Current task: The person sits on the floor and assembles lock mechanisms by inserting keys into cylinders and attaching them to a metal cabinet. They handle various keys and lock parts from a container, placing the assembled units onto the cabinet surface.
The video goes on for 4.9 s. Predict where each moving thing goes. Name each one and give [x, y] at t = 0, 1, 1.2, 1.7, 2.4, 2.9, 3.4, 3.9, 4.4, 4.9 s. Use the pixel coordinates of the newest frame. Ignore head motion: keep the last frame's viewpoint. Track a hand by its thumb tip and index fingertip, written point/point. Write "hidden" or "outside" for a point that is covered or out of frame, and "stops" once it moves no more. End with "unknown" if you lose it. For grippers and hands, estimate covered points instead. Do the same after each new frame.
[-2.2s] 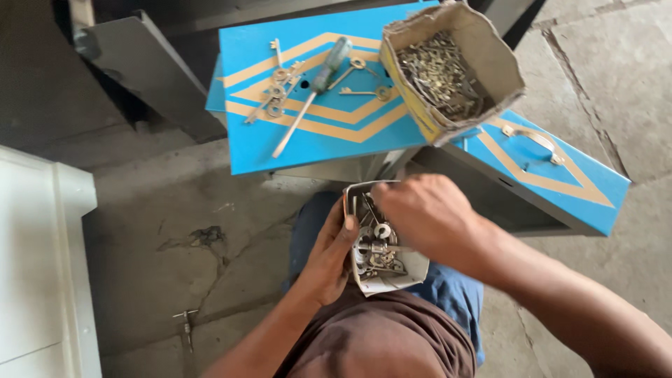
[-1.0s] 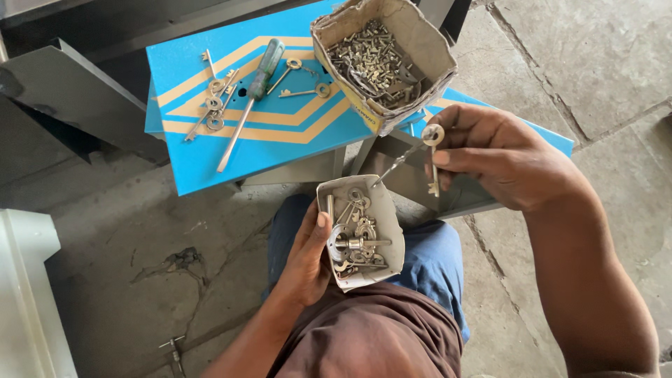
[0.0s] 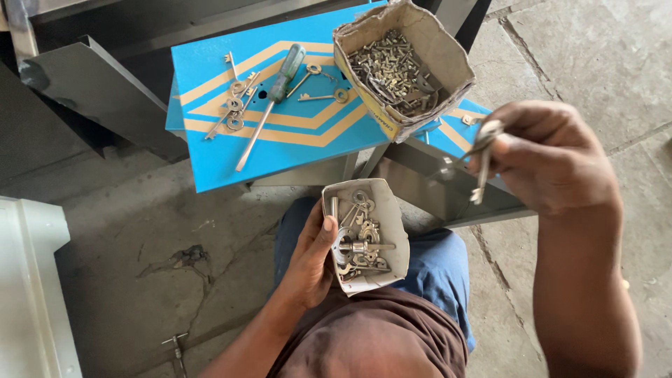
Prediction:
bunch of long silver keys: [478, 155] [476, 178] [477, 180] [474, 181] [479, 183] [483, 184] [486, 184] [491, 172] [486, 167] [493, 163]
left hand: [328, 217]/[339, 192] [315, 227]/[332, 199] [317, 227]/[332, 199] [319, 227]/[334, 202] [321, 225]/[336, 201] stops
right hand: [507, 145]/[494, 145] [507, 172]/[493, 156] [508, 174]/[494, 159] [507, 177]/[494, 155] [512, 182]/[499, 157] [511, 185]/[500, 159] [508, 191]/[502, 163] [520, 169]/[510, 176] [518, 169]/[508, 166] [524, 163]/[510, 178]

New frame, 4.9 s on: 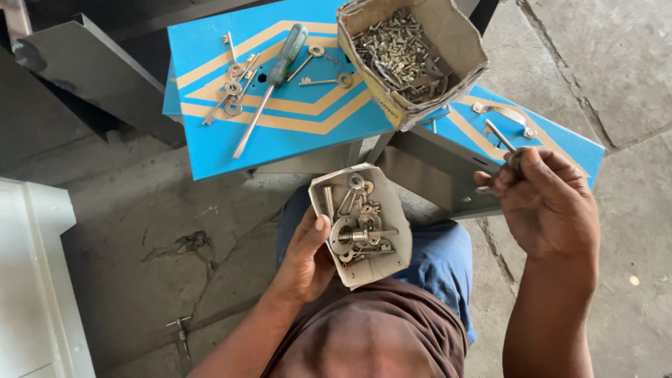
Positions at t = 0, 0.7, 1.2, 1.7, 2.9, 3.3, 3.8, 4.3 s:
small white cardboard box of keys and lock parts: [361, 225] [366, 227] [365, 226] [359, 225] [356, 221] [354, 223] [332, 228] [315, 223]
bunch of long silver keys: [503, 153] [496, 152] [458, 156] [441, 188] [441, 191] [433, 181] [304, 119] [304, 105]
left hand: [323, 219]/[341, 191] [329, 218]/[346, 191] [328, 218]/[344, 188] [322, 217]/[340, 187] [319, 213]/[334, 186] [317, 215]/[332, 188] [293, 221]/[312, 192] [277, 218]/[291, 190]
right hand: [536, 154]/[520, 169] [527, 159]/[518, 164] [479, 166]/[479, 151] [458, 203]/[447, 177] [471, 191]/[465, 171] [460, 184]/[457, 163] [327, 113]/[324, 103] [318, 95]/[313, 89]

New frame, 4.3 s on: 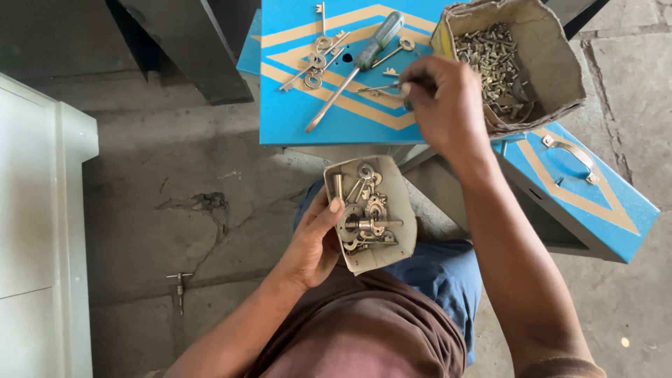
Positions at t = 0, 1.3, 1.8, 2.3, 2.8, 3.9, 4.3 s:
small white cardboard box of keys and lock parts: [371, 214] [394, 236] [398, 226] stops
bunch of long silver keys: hidden [397, 206] [458, 181] [659, 126] [578, 174] [574, 173] [572, 174]
left hand: [338, 200]/[349, 176] [368, 214]/[375, 190] [367, 207]/[379, 186] stops
right hand: [406, 86]/[403, 79] [419, 219]/[412, 214] [494, 175]/[492, 167] outside/[667, 143] [612, 185]/[591, 170] [569, 179]/[584, 180] [579, 181]/[577, 171]

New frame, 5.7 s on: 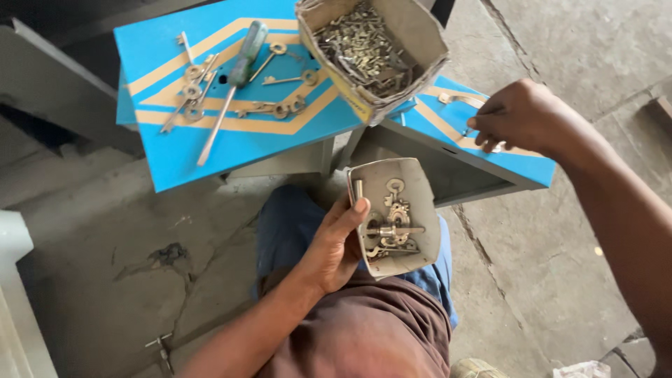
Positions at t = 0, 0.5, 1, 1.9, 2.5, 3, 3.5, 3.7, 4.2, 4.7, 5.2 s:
small white cardboard box of keys and lock parts: [394, 216] [412, 205] [412, 205] [389, 207] [388, 225] [376, 211] [373, 215] [379, 218] [371, 211] stops
bunch of long silver keys: [470, 128] [473, 125] [466, 135] [489, 95] [347, 169] hidden hidden hidden hidden hidden hidden
bunch of long silver keys: hidden hidden hidden hidden hidden hidden hidden hidden [427, 168] [437, 166] [441, 167]
left hand: [362, 201]/[374, 182] [382, 189]/[391, 173] [383, 187]/[392, 174] [360, 195]/[370, 175] [349, 198]/[368, 184] [342, 201]/[360, 182] [344, 202]/[357, 187] [351, 204]/[362, 187] [338, 199]/[354, 184] stops
right hand: [471, 123]/[477, 129] [463, 126]/[489, 142] [471, 122]/[486, 149] [522, 77]/[517, 120] [356, 161]/[371, 169] [389, 196]/[379, 172] [387, 197]/[378, 188] [391, 200]/[384, 186] [449, 158]/[456, 149] [462, 129]/[466, 119] [459, 132]/[455, 120]

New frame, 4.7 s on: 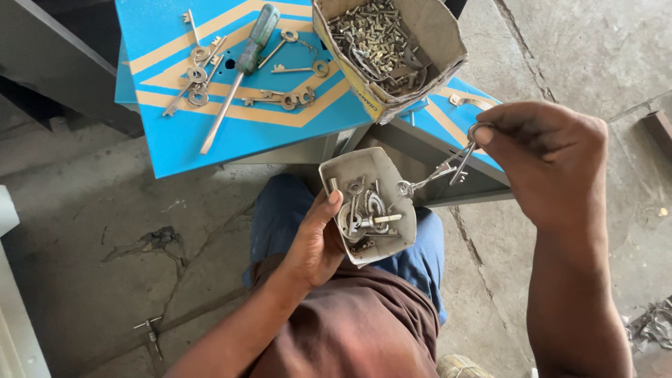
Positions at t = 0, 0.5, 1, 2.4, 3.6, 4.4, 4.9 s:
small white cardboard box of keys and lock parts: [369, 206] [372, 209] [381, 217] [352, 197] [329, 187] [323, 183] [325, 183]
bunch of long silver keys: [449, 168] [452, 169] [430, 178] [467, 153] [428, 198] [414, 188] [445, 176]
left hand: [335, 194]/[353, 178] [341, 196]/[355, 176] [354, 206]/[362, 180] [316, 183]/[338, 169] [293, 178]/[309, 157] [285, 169]/[311, 160] [287, 172]/[312, 161]
right hand: [480, 131]/[485, 121] [475, 134]/[473, 121] [432, 146]/[430, 139] [490, 117]/[471, 105] [424, 214]/[422, 198] [425, 198]/[425, 186] [455, 187]/[455, 176]

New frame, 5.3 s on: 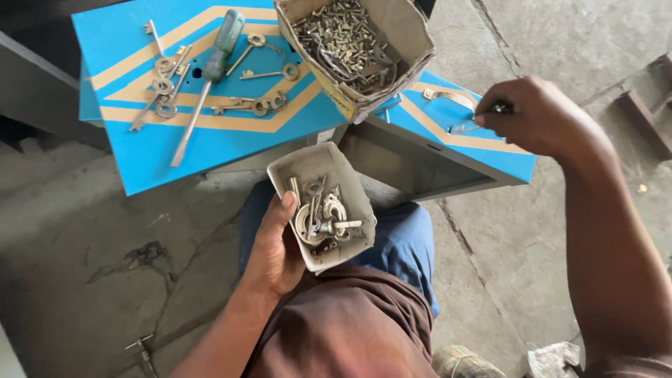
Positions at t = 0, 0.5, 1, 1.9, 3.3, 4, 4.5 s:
small white cardboard box of keys and lock parts: [322, 207] [330, 215] [336, 217] [336, 218] [331, 216] [319, 219] [302, 221]
bunch of long silver keys: [470, 124] [463, 125] [453, 126] [457, 123] [458, 133] [458, 100] [247, 98]
left hand: [289, 196]/[305, 178] [300, 203]/[314, 183] [307, 203]/[319, 186] [307, 205]/[319, 186] [300, 208]/[310, 184] [286, 215]/[301, 194] [266, 219]/[283, 196]
right hand: [476, 121]/[482, 112] [472, 115]/[473, 111] [462, 120]/[461, 122] [464, 107]/[483, 116] [461, 118]/[479, 137] [475, 86]/[485, 112] [259, 86]/[286, 92]

